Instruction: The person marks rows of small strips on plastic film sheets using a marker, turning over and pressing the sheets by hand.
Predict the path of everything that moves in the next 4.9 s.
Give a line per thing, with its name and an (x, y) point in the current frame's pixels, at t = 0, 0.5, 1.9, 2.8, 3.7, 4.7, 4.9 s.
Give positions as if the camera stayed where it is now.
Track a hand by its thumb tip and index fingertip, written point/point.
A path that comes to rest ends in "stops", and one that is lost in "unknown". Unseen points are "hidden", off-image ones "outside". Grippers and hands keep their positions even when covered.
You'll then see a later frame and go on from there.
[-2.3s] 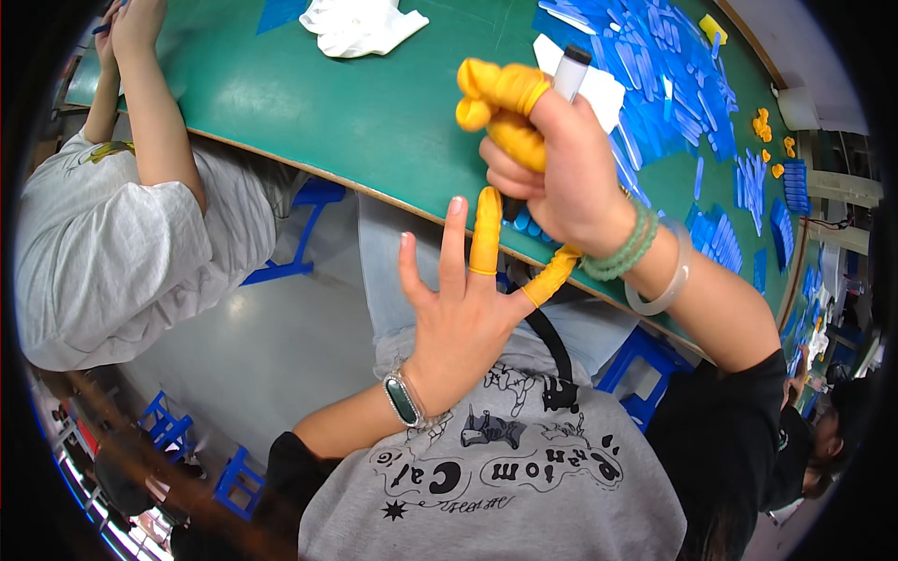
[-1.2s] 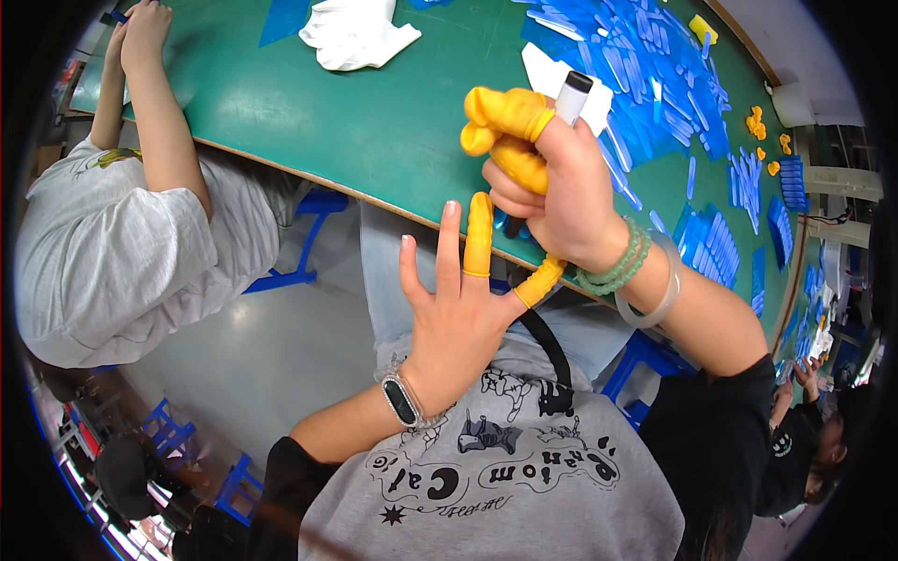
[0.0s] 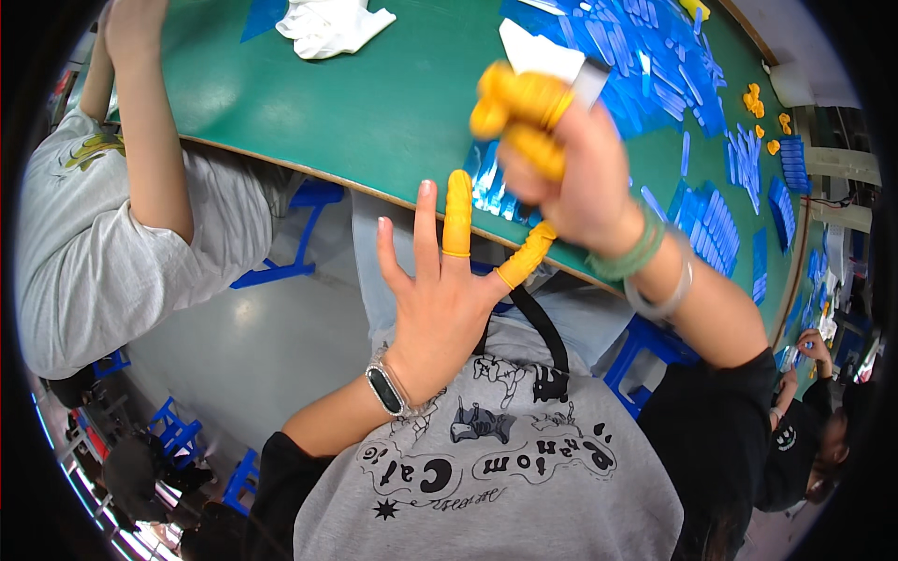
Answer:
white marker with black ends: (564, 133) (596, 110) (596, 154) (649, 131) (631, 143) (630, 148) (614, 186)
left hand: (489, 267)/(536, 233) (489, 269)/(538, 232) (477, 268)/(520, 223) (477, 275)/(525, 238) (471, 275)/(524, 235) (474, 271)/(539, 235) (479, 275)/(537, 238)
right hand: (523, 83)/(476, 104) (580, 43)/(534, 64) (566, 93)/(524, 106) (635, 64)/(592, 79) (590, 102)/(543, 118) (598, 110)/(562, 117) (583, 134)/(543, 148)

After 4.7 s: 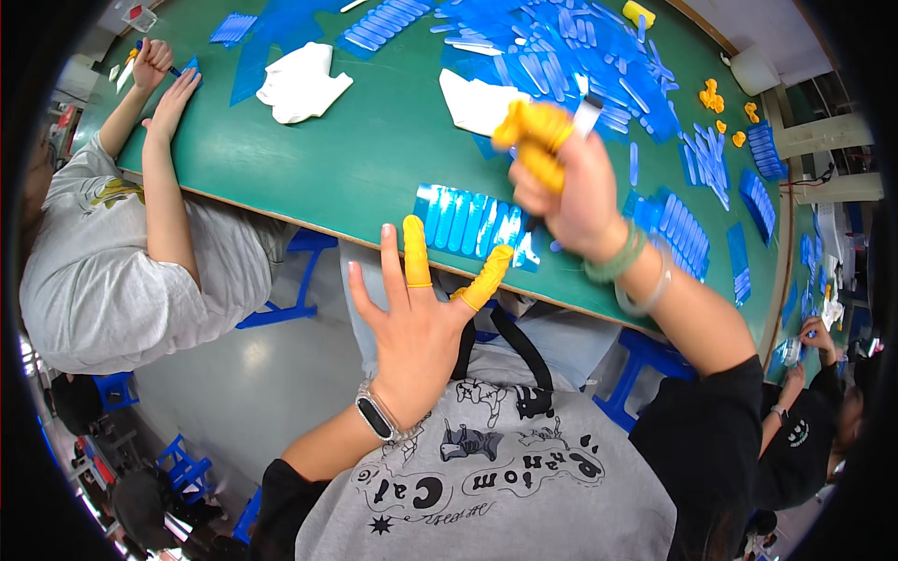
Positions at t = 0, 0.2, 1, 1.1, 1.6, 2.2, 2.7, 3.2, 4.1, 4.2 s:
white marker with black ends: (563, 160) (548, 196) (665, 328) (724, 291) (747, 273) outside outside outside outside outside
blue film sheet with strips: (477, 227) (479, 224) (590, 275) (650, 246) (673, 232) stops
blue film sheet with strips: (384, 22) (384, 22) (384, 22) (384, 22) (384, 22) (384, 22) (384, 22) (396, 23) (392, 47) (394, 47)
left hand: (444, 293)/(500, 255) (450, 297)/(498, 258) (520, 266)/(556, 222) (598, 232)/(634, 161) (448, 145)/(435, 85) (391, 57)/(342, 20) (379, 68)/(337, 15) (378, 74)/(355, 7) (337, 52)/(330, 3) (338, 53)/(331, 2)
right hand: (527, 131)/(498, 144) (512, 154)/(481, 172) (620, 300)/(634, 276) (679, 262)/(695, 228) (721, 259)/(749, 238) (454, 17)/outside (439, 27)/outside (448, 21)/outside (452, 2)/(451, 6) (455, 6)/(454, 10)

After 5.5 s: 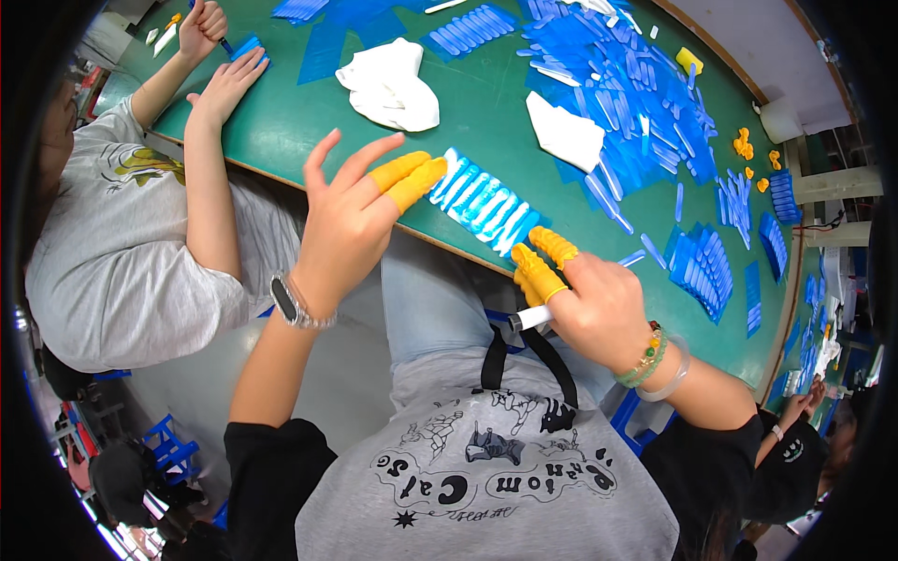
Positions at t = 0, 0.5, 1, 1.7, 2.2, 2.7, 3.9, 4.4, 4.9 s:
white marker with black ends: (558, 309) (650, 154) (507, 109) (453, 138) (501, 111) (506, 126) (494, 156) (554, 132) (533, 131)
blue film sheet with strips: (485, 205) (489, 209) (487, 212) (461, 208) (496, 213) (493, 209) (487, 219) (487, 206) (499, 205)
left hand: (399, 195)/(432, 176) (489, 306)/(487, 239) (487, 294)/(465, 217) (460, 271)/(468, 227) (466, 270)/(489, 230) (456, 268)/(484, 232) (445, 265)/(455, 211) (456, 272)/(458, 202) (494, 292)/(521, 254)
right hand: (539, 284)/(530, 259) (645, 98)/(589, 96) (494, 50)/(451, 66) (410, 96)/(388, 129) (472, 63)/(443, 92) (470, 83)/(443, 103) (466, 104)/(433, 126) (526, 71)/(485, 97) (505, 80)/(469, 101)

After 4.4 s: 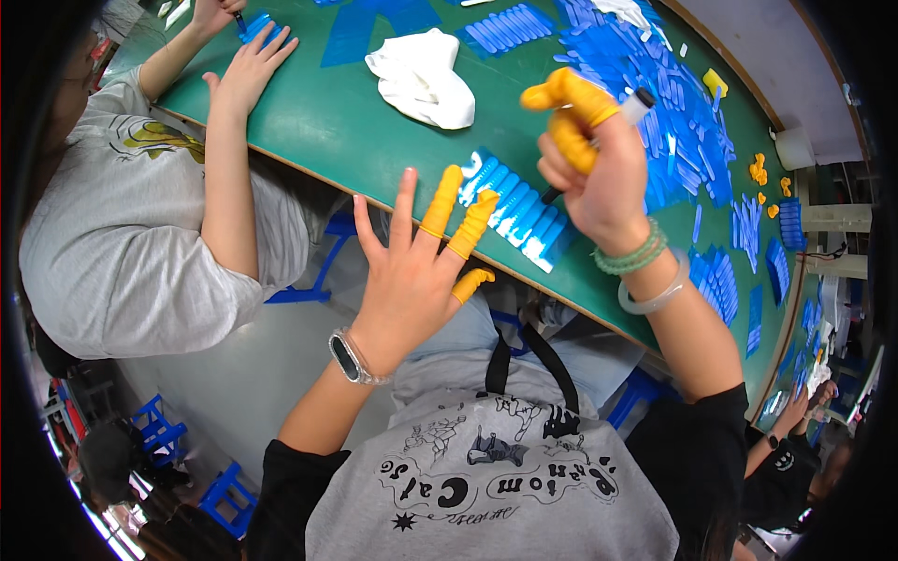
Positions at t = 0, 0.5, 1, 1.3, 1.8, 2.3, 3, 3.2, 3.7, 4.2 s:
white marker with black ends: (596, 146) (574, 141) (541, 165) (580, 140) (595, 172) (569, 187) (593, 173) (583, 185) (601, 173) (577, 150)
blue film sheet with strips: (514, 210) (526, 211) (512, 215) (520, 206) (512, 207) (502, 204) (513, 207) (510, 206) (511, 207) (494, 206)
left hand: (475, 274)/(486, 205) (513, 298)/(545, 263) (500, 287)/(533, 259) (503, 286)/(536, 255) (491, 277)/(511, 227) (490, 269)/(511, 233) (489, 272)/(529, 239) (486, 271)/(527, 240) (486, 270)/(532, 238) (494, 265)/(530, 231)
right hand: (575, 80)/(530, 101) (551, 86)/(511, 102) (515, 113)/(468, 140) (554, 84)/(508, 96) (559, 122)/(519, 136) (525, 154)/(480, 174) (558, 128)/(509, 137) (556, 131)/(511, 143) (584, 123)/(537, 134) (580, 113)/(548, 103)

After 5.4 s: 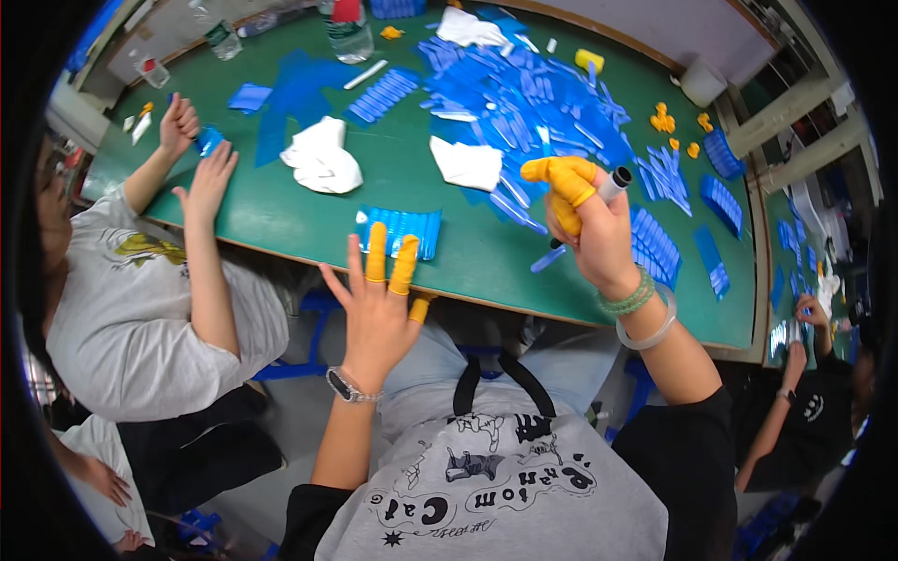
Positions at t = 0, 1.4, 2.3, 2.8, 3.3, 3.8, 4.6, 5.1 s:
white marker with black ends: (589, 208) (549, 164) (709, 296) (673, 270) hidden hidden hidden hidden
blue film sheet with strips: (398, 233) (428, 242) (667, 258) (649, 258) hidden hidden hidden hidden
left hand: (423, 298)/(414, 242) (444, 308)/(465, 272) (647, 259)/(658, 198) (615, 268)/(662, 215) (625, 263)/(658, 197) unknown
right hand: (559, 175)/(531, 175) (557, 92)/(501, 100) (682, 282)/(699, 265) (640, 297)/(663, 230) (658, 260)/(659, 217) (676, 186)/(674, 161) (504, 175)/(503, 161) (469, 217)/(450, 195)

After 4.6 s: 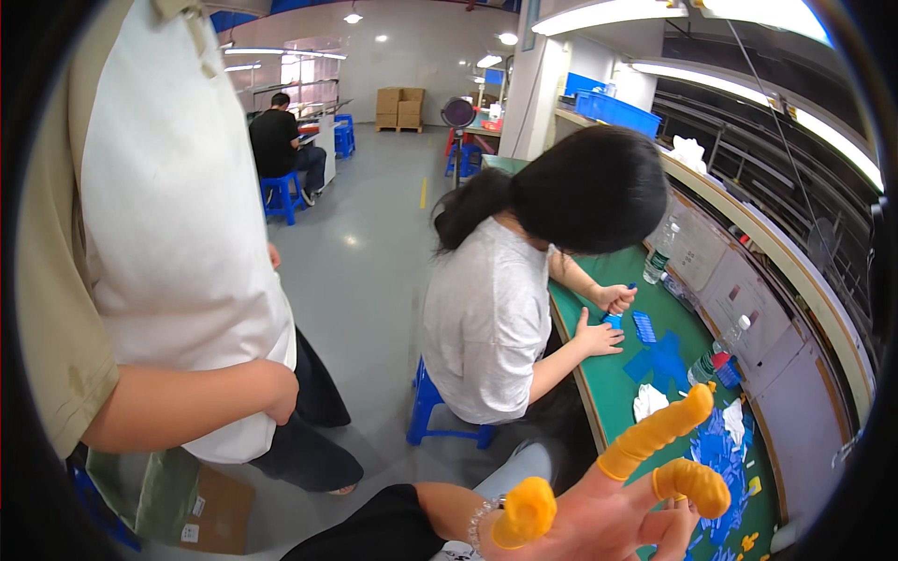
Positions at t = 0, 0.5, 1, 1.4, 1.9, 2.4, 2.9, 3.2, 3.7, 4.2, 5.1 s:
white marker with black ends: hidden hidden (671, 522) (672, 549) (657, 552) (655, 551) (658, 551) (656, 557) (657, 555) (662, 553) (629, 549)
blue film sheet with strips: (687, 413) (687, 413) (687, 413) (687, 413) (687, 413) (687, 413) (687, 413) (687, 413) (677, 427) (639, 479) (628, 495)
left hand: (550, 536)/(676, 400) (499, 505)/(709, 400) (649, 531)/(698, 547) (683, 511)/(738, 550) (659, 473)/(676, 448) (656, 471)/(664, 437) (644, 468)/(654, 443) (652, 455)/(662, 429) (644, 455)/(654, 427) (583, 497)/(599, 495) (574, 498)/(579, 501)
right hand: (682, 490)/(685, 485) (674, 486)/(676, 472) (666, 499)/(667, 485) (672, 528)/(674, 516) (673, 533)/(668, 521) (673, 530)/(665, 521) (675, 536)/(665, 524) (673, 544)/(661, 532) (669, 541)/(656, 531) (675, 545)/(660, 534) (614, 540)/(637, 524)

